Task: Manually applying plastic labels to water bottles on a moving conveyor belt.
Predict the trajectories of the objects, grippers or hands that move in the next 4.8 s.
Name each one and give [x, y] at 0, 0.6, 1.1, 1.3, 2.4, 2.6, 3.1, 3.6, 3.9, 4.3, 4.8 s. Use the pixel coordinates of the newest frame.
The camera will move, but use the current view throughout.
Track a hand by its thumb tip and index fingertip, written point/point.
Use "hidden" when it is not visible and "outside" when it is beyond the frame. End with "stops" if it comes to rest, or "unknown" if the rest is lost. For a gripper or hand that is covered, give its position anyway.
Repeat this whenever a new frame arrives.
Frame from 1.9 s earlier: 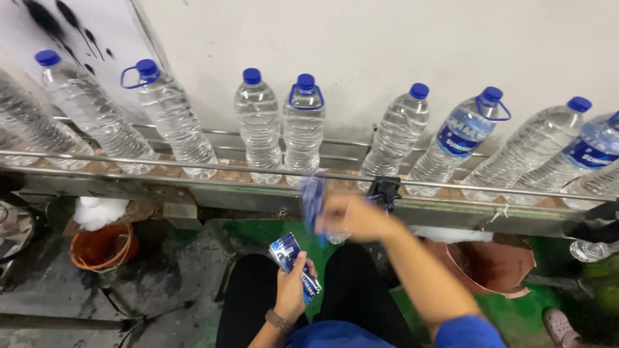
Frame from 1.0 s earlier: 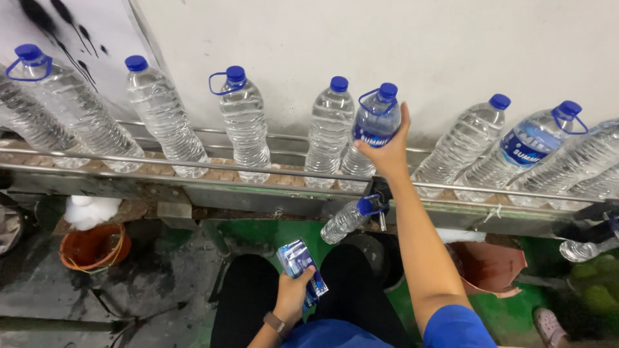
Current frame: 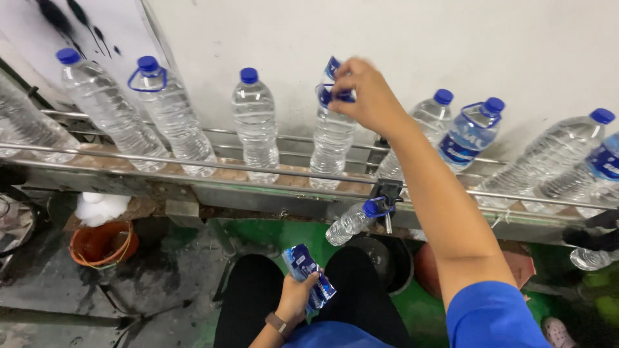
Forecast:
stack of blue plastic labels: [309, 275] [309, 272] [292, 270] [290, 273] [300, 283] [303, 278] [296, 272] stops
blue plastic sleeve label: [336, 83] [383, 124] [560, 149] [560, 149] [560, 149] [560, 149] [560, 149] hidden hidden hidden hidden
blue plastic sleeve label: hidden hidden [305, 257] [306, 252] [384, 133] [413, 130] stops
blue plastic sleeve label: hidden hidden hidden hidden hidden hidden hidden [312, 259] [352, 84] [347, 110] [389, 130]
left hand: [317, 272]/[316, 267] [319, 272]/[315, 266] [301, 259]/[304, 262] [298, 260]/[302, 270] [307, 278]/[306, 277] [310, 273]/[309, 273] [307, 268]/[306, 269] [305, 261]/[307, 273] [306, 272]/[309, 271] stops
right hand: [327, 106]/[335, 97] [361, 140]/[411, 100] [308, 264]/[309, 249] [310, 255]/[306, 251] [354, 148]/[403, 108] [357, 176]/[398, 150] [315, 259]/[314, 250] [309, 266]/[306, 262] [338, 105]/[343, 104] [347, 110]/[384, 65] [367, 148]/[425, 109]

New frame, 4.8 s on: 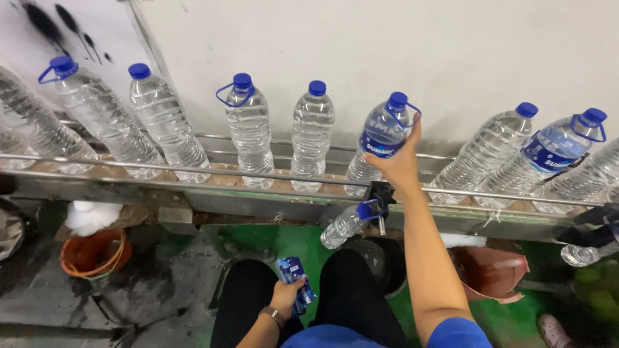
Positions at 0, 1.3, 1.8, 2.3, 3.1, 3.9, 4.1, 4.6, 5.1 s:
blue plastic sleeve label: [383, 136] [507, 147] [507, 147] [507, 147] [507, 147] hidden hidden hidden hidden
blue plastic sleeve label: hidden [364, 108] [400, 137] [580, 154] [580, 154] [580, 154] [580, 154] [580, 154] hidden
blue plastic sleeve label: hidden hidden hidden [309, 269] [368, 110] [436, 139] stops
blue plastic sleeve label: hidden hidden hidden hidden hidden hidden [301, 263] [331, 82] [363, 137]
left hand: [305, 278]/[303, 279] [306, 279]/[303, 277] [305, 280]/[303, 278] [300, 267]/[303, 269] [307, 280]/[305, 278] [303, 269]/[303, 269] [297, 266]/[301, 274] [307, 278]/[308, 275] [307, 277]/[305, 275]
right hand: [361, 154]/[416, 114] [359, 128]/[385, 70] [381, 150]/[431, 121] [304, 274]/[305, 273] [351, 128]/[380, 74] [307, 267]/[310, 249] [302, 274]/[299, 272] [326, 106]/[335, 87] [346, 153]/[395, 108]

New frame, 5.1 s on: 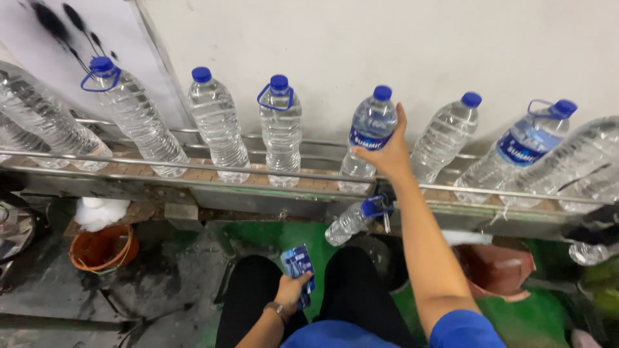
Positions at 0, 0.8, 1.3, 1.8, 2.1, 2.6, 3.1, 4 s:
blue plastic sleeve label: [371, 130] [503, 147] [503, 147] [503, 147] [503, 147] [503, 147] [503, 147] hidden
blue plastic sleeve label: hidden [312, 188] [328, 100] [372, 123] [394, 121] [432, 134] [471, 145] [471, 145]
right hand: [352, 148]/[403, 103] [303, 206]/[308, 188] [312, 121]/[341, 77] [351, 133]/[407, 104] [373, 130]/[430, 97] [410, 142]/[474, 117] [309, 270]/[313, 262] [359, 102]/[377, 82]

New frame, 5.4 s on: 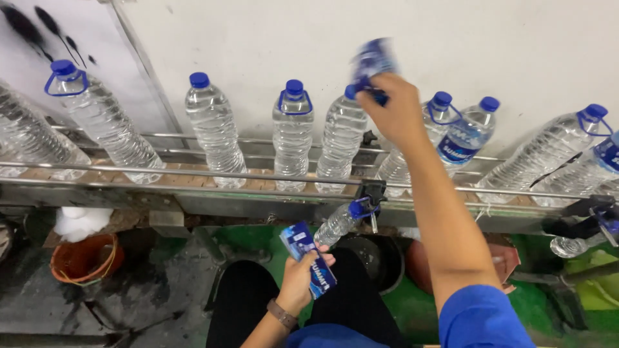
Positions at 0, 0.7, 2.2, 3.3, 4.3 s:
stack of blue plastic labels: [308, 258] [298, 255] [299, 270] [277, 296] [297, 285]
blue plastic sleeve label: [373, 70] [404, 135] [404, 135] hidden hidden
blue plastic sleeve label: hidden hidden [387, 132] [476, 146] [476, 146]
blue plastic sleeve label: hidden hidden hidden [320, 65] [384, 135]
left hand: [317, 251]/[324, 248] [309, 247]/[304, 244] [311, 266]/[308, 264] [289, 290]/[290, 285] [307, 284]/[306, 281]
right hand: [357, 100]/[363, 94] [343, 194]/[375, 172] [373, 152]/[410, 113] [310, 91]/[319, 90] [329, 217]/[344, 198]

